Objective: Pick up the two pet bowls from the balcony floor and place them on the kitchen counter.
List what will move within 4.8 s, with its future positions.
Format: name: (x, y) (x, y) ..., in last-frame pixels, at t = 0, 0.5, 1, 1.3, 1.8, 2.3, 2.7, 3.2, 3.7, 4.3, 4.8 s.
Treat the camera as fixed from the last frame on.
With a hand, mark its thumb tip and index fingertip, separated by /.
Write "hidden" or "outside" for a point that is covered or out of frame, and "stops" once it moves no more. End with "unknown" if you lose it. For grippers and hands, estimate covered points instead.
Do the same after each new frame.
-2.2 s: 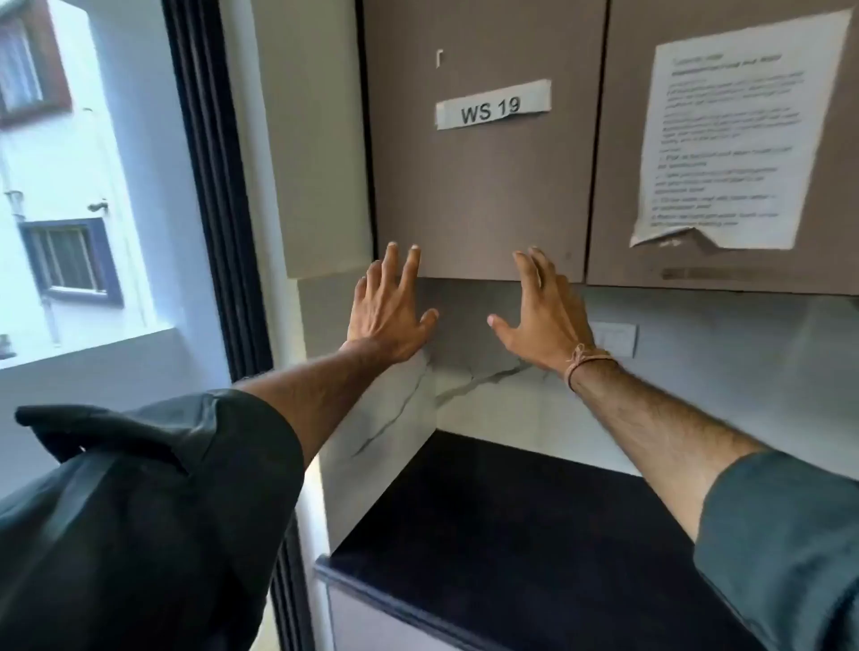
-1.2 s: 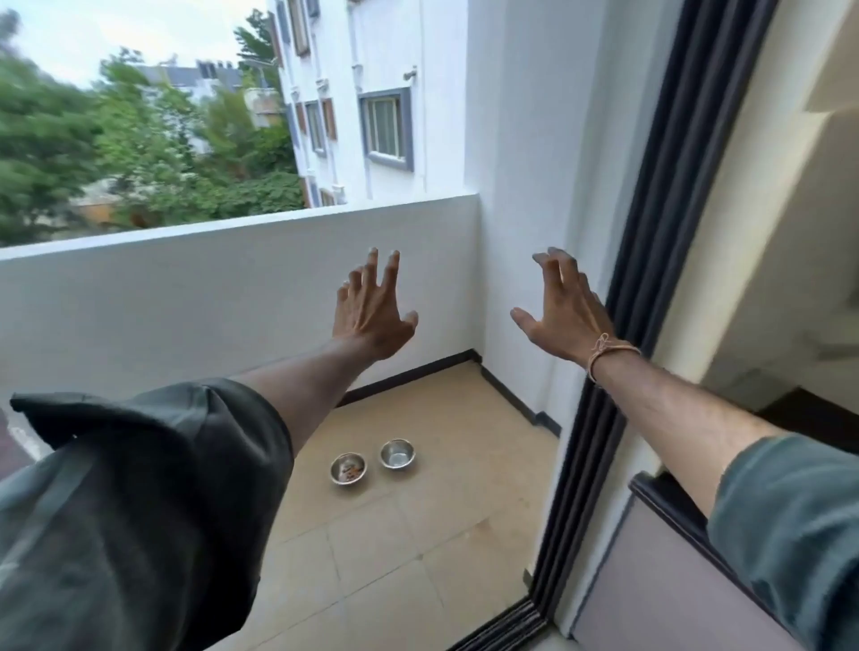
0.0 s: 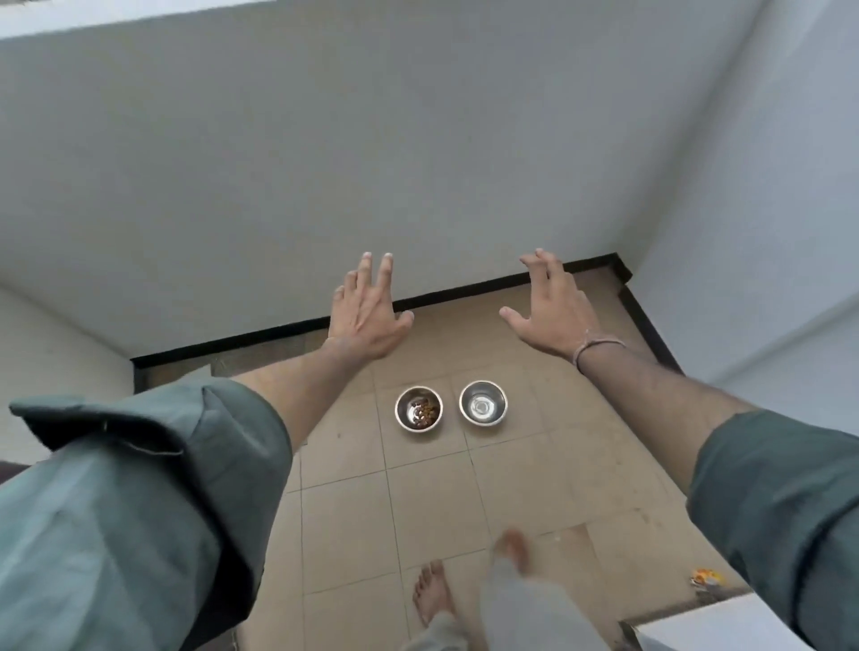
steel bowl with kibble: (419, 409) (419, 409) (419, 409) (418, 409) (418, 409) (422, 357) (429, 289) (447, 217) (484, 100) outside outside
steel water bowl: (483, 403) (483, 403) (483, 403) (491, 408) (483, 402) (489, 365) (499, 310) (541, 242) (624, 138) outside hidden
left hand: (411, 311)/(384, 254) (416, 345)/(400, 314) (409, 404)/(388, 398) (412, 423)/(404, 425) (409, 426)/(405, 421) (411, 375)/(410, 364) (410, 306)/(411, 295) (409, 231)/(413, 224) (421, 103)/(433, 113) outside outside
right hand: (503, 311)/(525, 262) (474, 340)/(484, 314) (481, 396)/(495, 378) (494, 409)/(509, 403) (499, 405)/(501, 407) (506, 371)/(508, 375) (519, 321)/(515, 318) (575, 263)/(564, 252) (675, 186)/(680, 168) outside unknown

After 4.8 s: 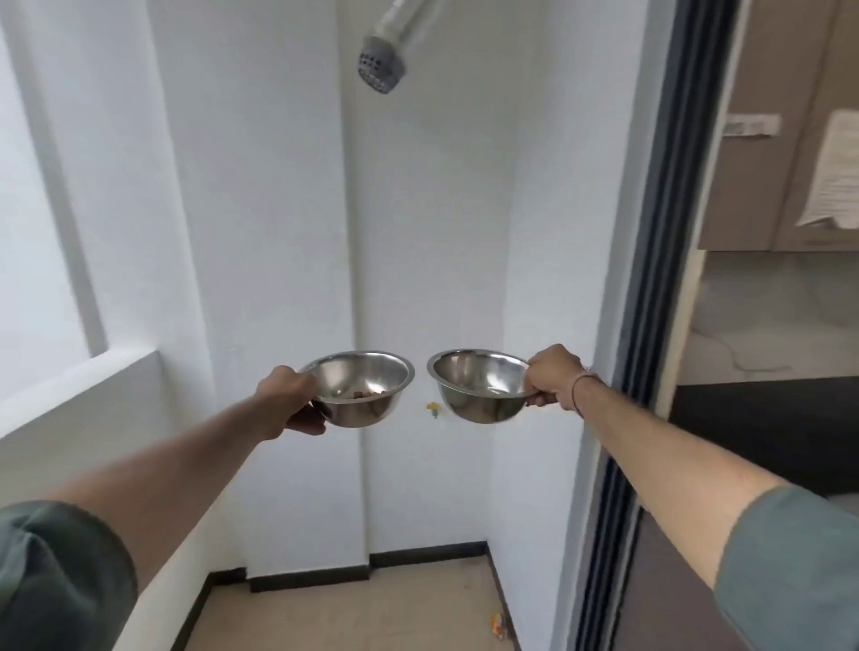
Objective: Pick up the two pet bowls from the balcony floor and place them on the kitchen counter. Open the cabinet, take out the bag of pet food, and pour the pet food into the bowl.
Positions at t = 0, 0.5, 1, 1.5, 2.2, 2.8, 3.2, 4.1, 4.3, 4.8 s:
steel bowl with kibble: (357, 387) (536, 376) (673, 379) (752, 399) (746, 389) (744, 401) (749, 420) (754, 417) (765, 411) (765, 411)
steel water bowl: (482, 384) (665, 392) (819, 398) outside outside (799, 390) (783, 419) (780, 432) stops
left hand: (306, 395)/(317, 407) (484, 378)/(490, 388) (617, 375)/(625, 389) (703, 389)/(702, 396) (713, 392)/(699, 392) (707, 421)/(692, 422) (712, 450)/(696, 449) (710, 446)/(692, 454) (707, 428)/(678, 437) (743, 305)/(719, 310)
right hand: (537, 389)/(526, 386) (732, 401)/(721, 401) outside outside outside (828, 401)/(820, 393) (810, 428)/(799, 420) (795, 435)/(798, 437) (790, 417)/(796, 422) (785, 295)/(784, 284)

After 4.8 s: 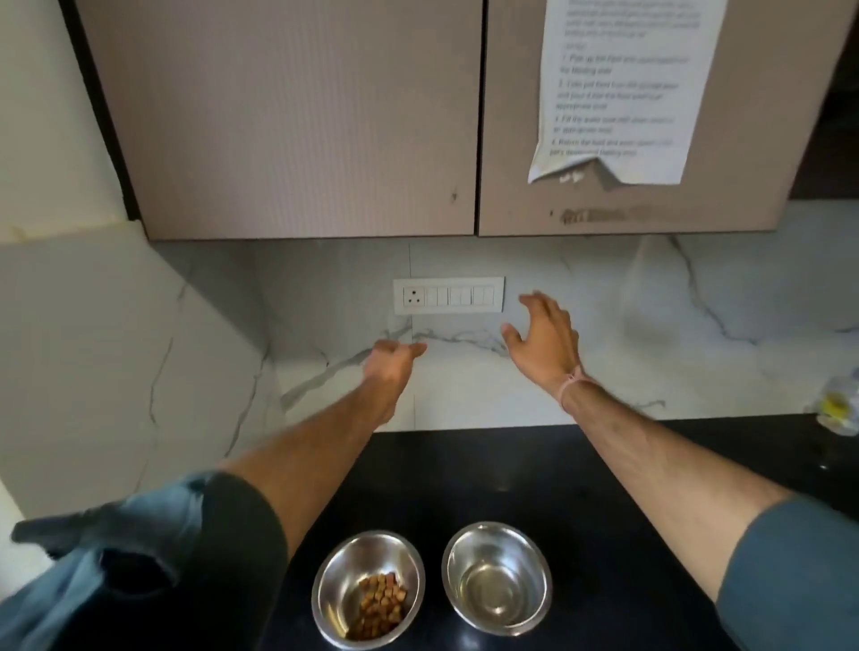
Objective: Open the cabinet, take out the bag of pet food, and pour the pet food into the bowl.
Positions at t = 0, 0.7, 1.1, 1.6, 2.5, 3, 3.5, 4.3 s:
cabinet door with instruction sheet: (651, 107) (662, 37) outside outside outside outside stops
cabinet door labeled WS 19: (295, 114) (295, 114) (295, 114) (295, 114) (295, 114) (295, 114) (295, 114) outside
left hand: (425, 345)/(406, 348) (490, 255)/(506, 243) (537, 266)/(566, 262) outside outside outside (525, 223)/(512, 197) (412, 241)/(431, 239)
right hand: (506, 328)/(522, 302) (502, 240)/(517, 199) (549, 252)/(604, 191) outside outside outside (596, 221)/(600, 168) (452, 188)/(475, 167)

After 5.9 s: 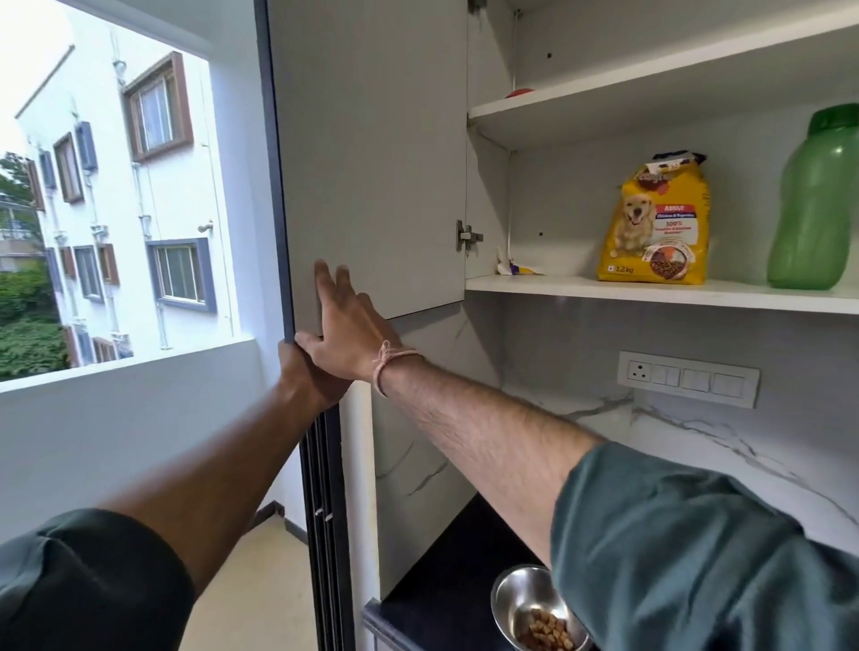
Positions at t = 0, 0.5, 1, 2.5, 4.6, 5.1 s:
cabinet door labeled WS 19: (373, 154) (428, 281) stops
yellow pet food bag: (658, 226) (658, 226) (658, 226) (634, 210) (512, 468) (487, 489)
right hand: (301, 331)/(321, 258) (359, 314)/(356, 262) (592, 260)/(610, 246) (639, 264)/(643, 245) (549, 521)/(534, 473) (521, 541)/(523, 497)

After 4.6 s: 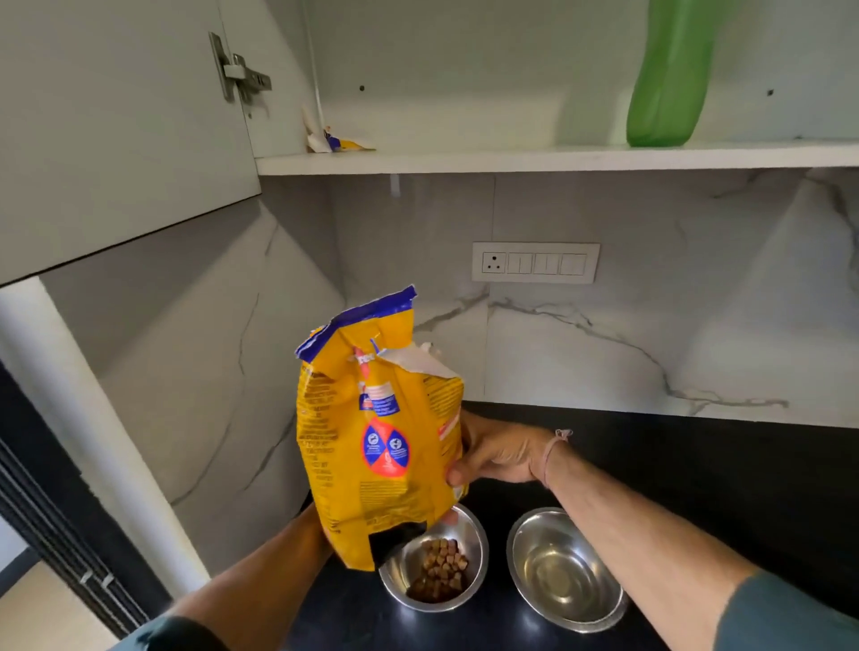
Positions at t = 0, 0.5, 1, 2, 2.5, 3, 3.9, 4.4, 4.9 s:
yellow pet food bag: (380, 432) (351, 462) (332, 488) (345, 503) (351, 509) (361, 503) (360, 500) (355, 497) (354, 495)
right hand: (439, 489)/(407, 420) (405, 511)/(397, 448) (354, 555)/(385, 496) unknown

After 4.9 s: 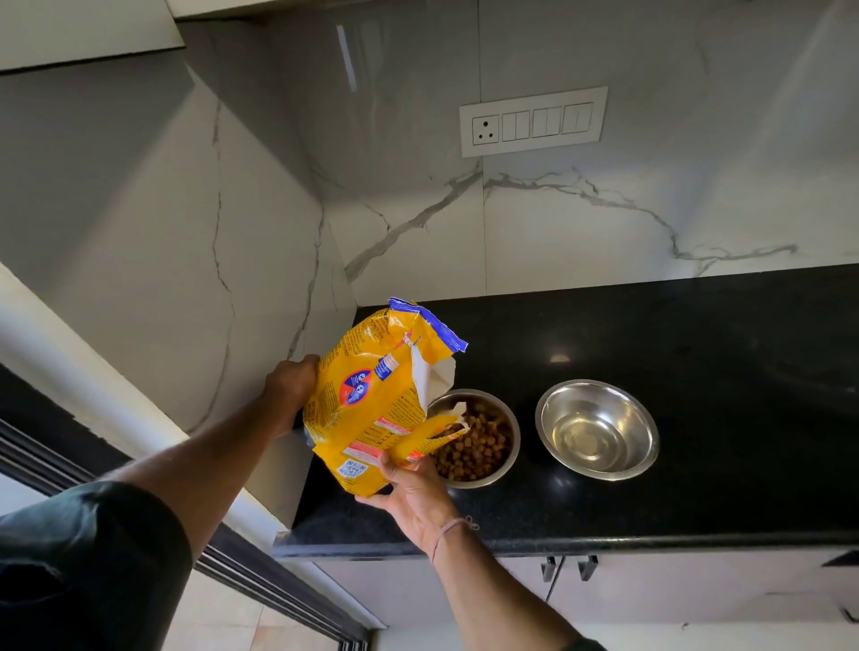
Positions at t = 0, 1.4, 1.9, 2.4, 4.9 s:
left hand: (314, 363)/(310, 369) (321, 349)/(321, 369) (323, 350)/(328, 363) stops

